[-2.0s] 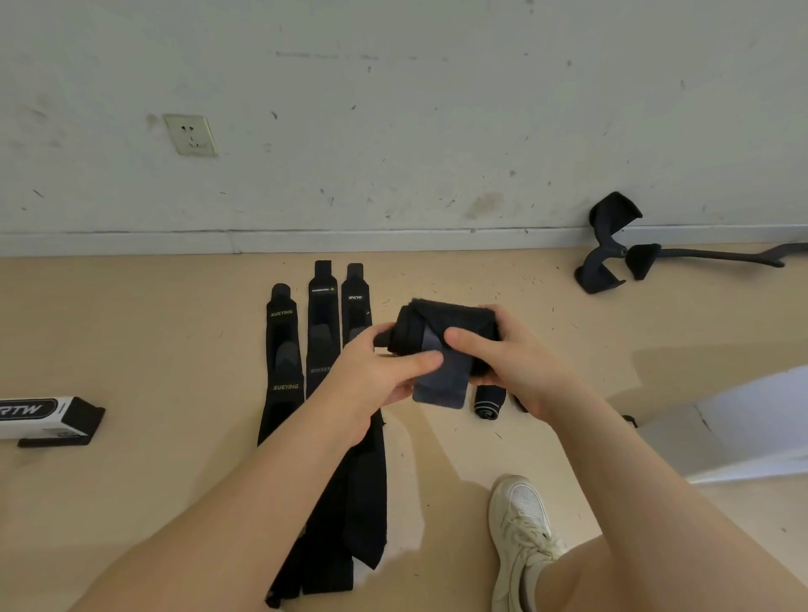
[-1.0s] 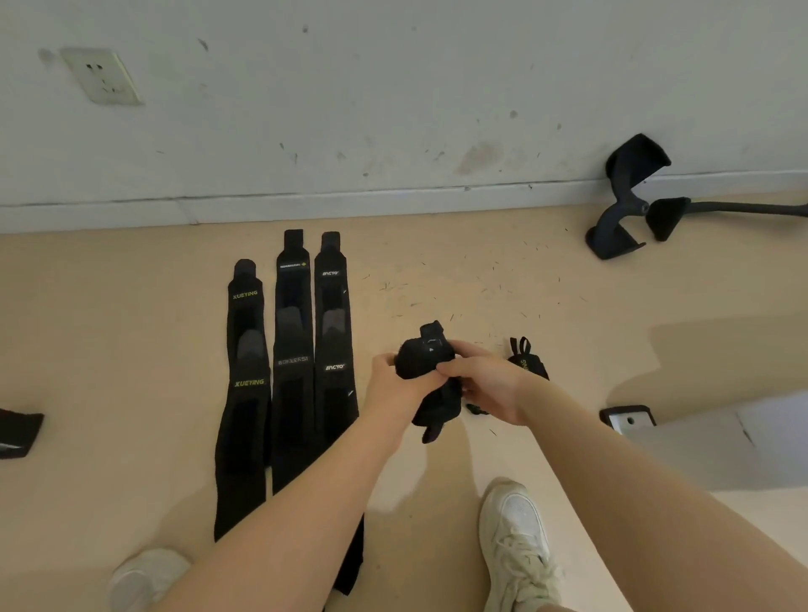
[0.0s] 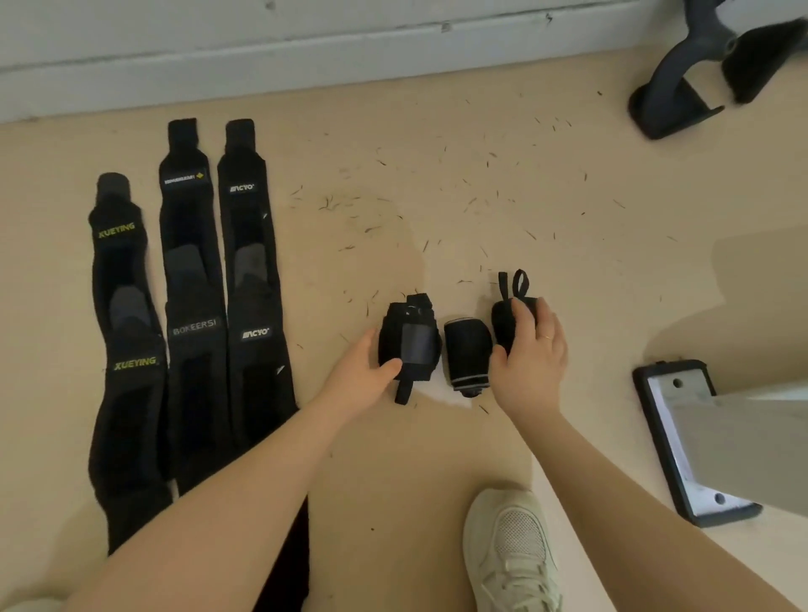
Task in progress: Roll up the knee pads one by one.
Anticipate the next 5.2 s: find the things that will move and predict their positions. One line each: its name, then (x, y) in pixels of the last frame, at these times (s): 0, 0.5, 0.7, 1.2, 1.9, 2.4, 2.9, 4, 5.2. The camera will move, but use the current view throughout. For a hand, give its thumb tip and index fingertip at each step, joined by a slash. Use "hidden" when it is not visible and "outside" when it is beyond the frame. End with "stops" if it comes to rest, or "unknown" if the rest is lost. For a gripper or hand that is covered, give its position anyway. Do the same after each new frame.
black INCYO wraps: (258, 353) (258, 353) (256, 382) (329, 341) (287, 360) (287, 354) (283, 339) (301, 365) (301, 362)
left hand: (399, 356)/(376, 321) (243, 385)/(243, 346) (241, 382)/(242, 339) (328, 322)/(338, 311) (302, 389)/(287, 337) (299, 411)/(308, 380) (306, 443)/(308, 400) (361, 514)/(357, 487) (358, 511)/(353, 479)
right hand: (503, 347)/(517, 302) (272, 391)/(274, 352) (275, 360)/(297, 331) (330, 347)/(337, 300) (307, 401)/(283, 359) (315, 448)/(331, 445) (316, 475)/(324, 437) (414, 557)/(381, 531) (357, 479)/(355, 466)

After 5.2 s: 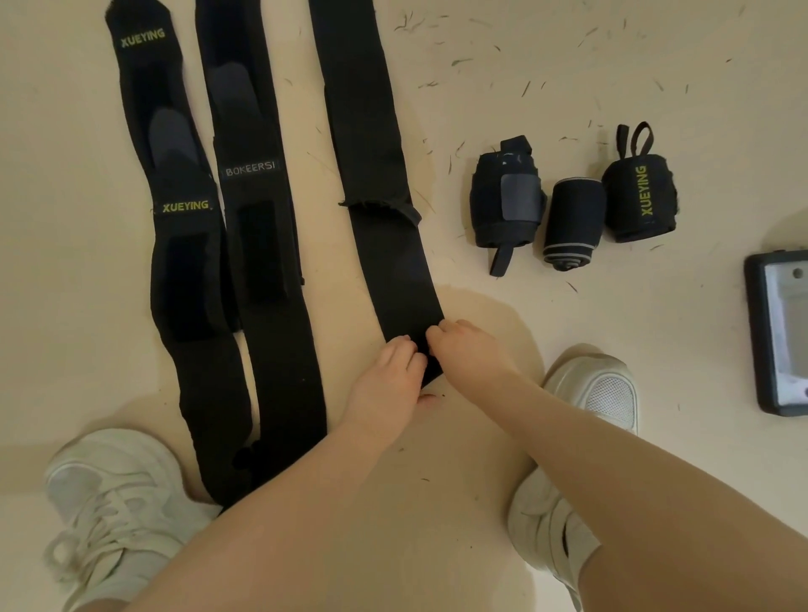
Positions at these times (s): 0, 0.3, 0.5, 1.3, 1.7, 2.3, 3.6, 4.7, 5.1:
black INCYO wraps: (381, 215) (381, 216) (379, 217) (378, 206) (374, 212) (370, 212) (368, 210) (372, 171) (363, 180)
left hand: (435, 374)/(427, 346) (421, 354)/(424, 349) (409, 337)/(407, 318) (406, 323)/(402, 297) (390, 328)/(390, 311) (381, 319)/(379, 304) (379, 313)/(379, 298) (367, 258)/(372, 234) (367, 260)/(357, 212)
right hand: (432, 346)/(428, 335) (434, 364)/(424, 340) (430, 344)/(415, 321) (425, 300)/(441, 287) (417, 331)/(400, 312) (415, 351)/(399, 324) (391, 326)/(391, 314) (390, 297)/(403, 275) (392, 263)/(392, 241)

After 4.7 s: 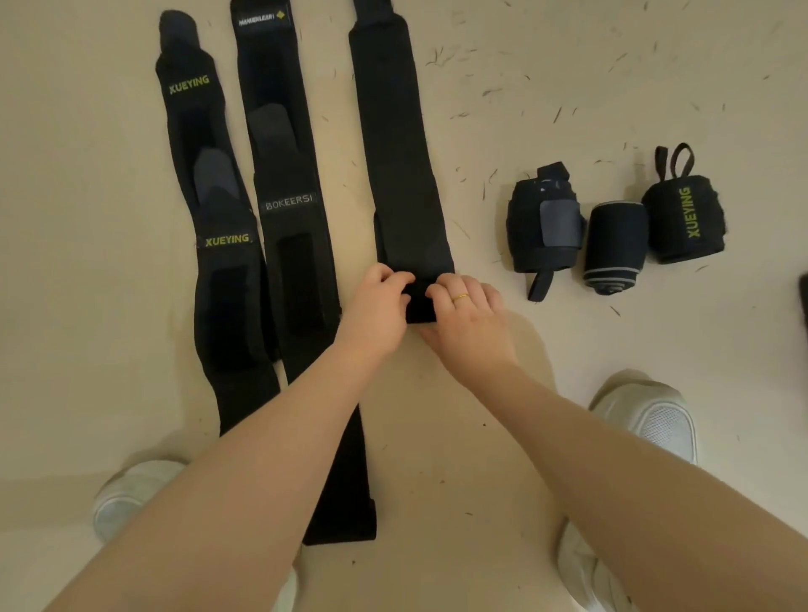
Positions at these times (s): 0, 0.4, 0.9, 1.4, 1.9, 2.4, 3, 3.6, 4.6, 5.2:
left hand: (404, 288)/(408, 263) (408, 291)/(395, 243) unknown
right hand: (427, 325)/(439, 302) (431, 293)/(429, 271) unknown

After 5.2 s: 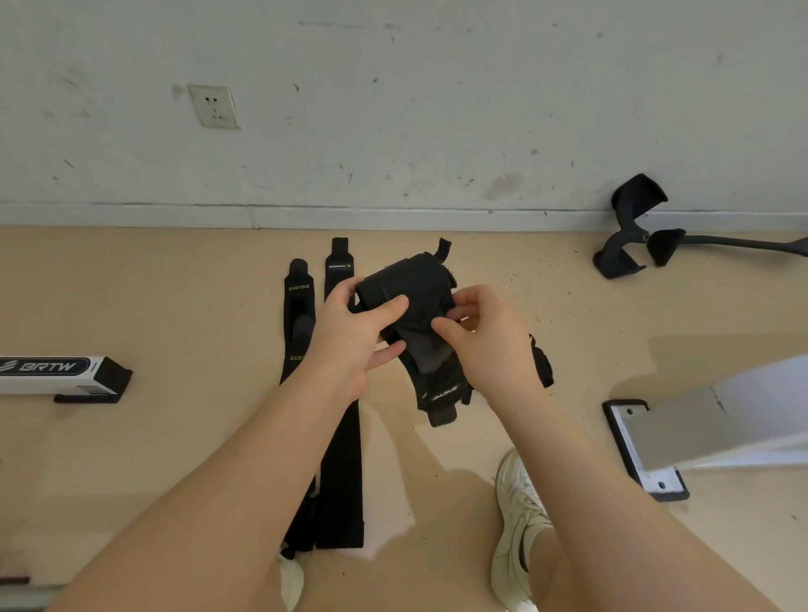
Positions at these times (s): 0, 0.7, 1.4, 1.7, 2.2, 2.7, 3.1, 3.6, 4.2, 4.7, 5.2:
black INCYO wraps: (417, 315) (406, 307) (400, 302) (400, 302) (408, 307) (425, 327) (447, 312) (426, 315) (420, 324) (446, 318) (448, 313)
left hand: (404, 297)/(380, 275) (399, 299)/(385, 286) (395, 294)/(370, 272) (393, 292)/(368, 268) (405, 298)/(379, 264) (433, 324)/(401, 283) (441, 315)/(416, 271) (412, 283)/(355, 269) (429, 313)/(409, 282) (427, 310)/(411, 285) (422, 297)/(421, 298)
right hand: (436, 311)/(449, 292) (421, 313)/(424, 303) (424, 320)/(426, 329) (416, 323)/(401, 326) (426, 296)/(449, 248) (424, 330)/(440, 265) (445, 295)/(439, 294) (418, 316)/(441, 255) (449, 276)/(437, 297) (461, 277)/(456, 280) (435, 294)/(464, 263)

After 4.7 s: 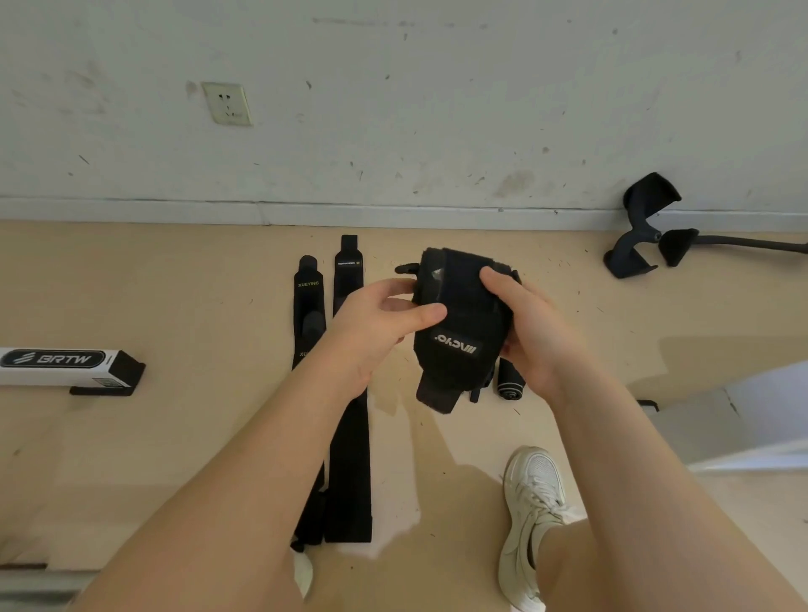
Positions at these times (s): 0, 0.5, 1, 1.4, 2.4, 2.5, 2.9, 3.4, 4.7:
black INCYO wraps: (461, 315) (463, 311) (460, 309) (459, 291) (450, 301) (451, 305) (461, 320) (451, 292) (463, 363)
left hand: (443, 308)/(426, 283) (438, 294)/(435, 296) (451, 298)/(426, 269) (441, 288)/(437, 301) (436, 282)/(453, 305) (437, 286)/(456, 311) (437, 277)/(453, 328) (461, 285)/(443, 293) (404, 383)/(412, 361)
right hand: (477, 275)/(471, 278) (452, 292)/(480, 261) (466, 284)/(457, 293) (454, 300)/(474, 279) (480, 303)/(482, 303) (475, 310)/(467, 300) (466, 324)/(455, 307) (466, 269)/(473, 276) (416, 366)/(415, 368)

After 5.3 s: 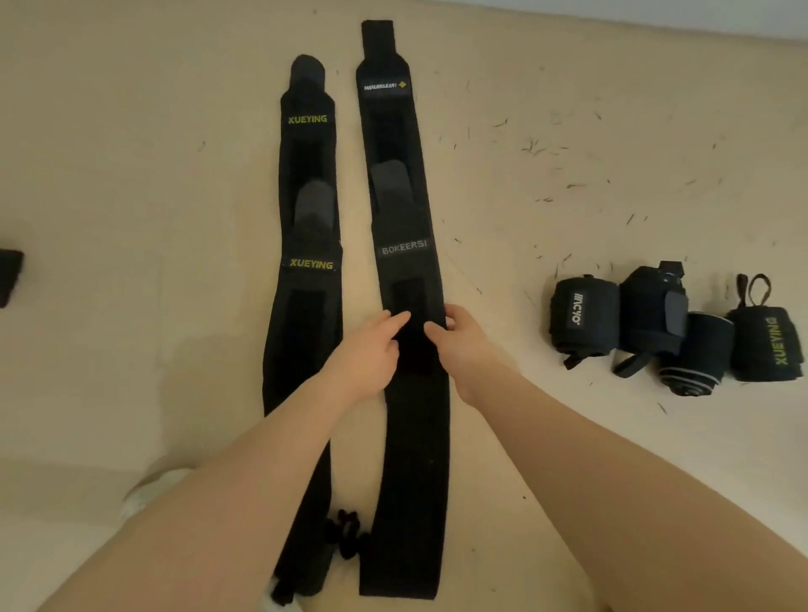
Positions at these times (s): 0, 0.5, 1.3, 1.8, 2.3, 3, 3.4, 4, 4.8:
black BOKEERSI wraps: (414, 322) (558, 300) (528, 305) (490, 320) (475, 333) (483, 332) (493, 330) (510, 329) (521, 330)
left hand: (397, 337)/(407, 302) (491, 292)/(487, 294) (486, 332)/(486, 268) (497, 521)/(487, 503) (484, 522)/(473, 537) (487, 502)/(482, 492) (486, 495)/(477, 478) (473, 452)/(464, 426) (469, 410)/(465, 383)
right hand: (427, 320)/(434, 306) (494, 354)/(491, 295) (500, 422)/(487, 417) (501, 526)/(488, 485) (522, 586)/(509, 553) (518, 543)/(512, 525) (502, 485)/(488, 461) (489, 437)/(483, 407) (500, 404)/(499, 390)

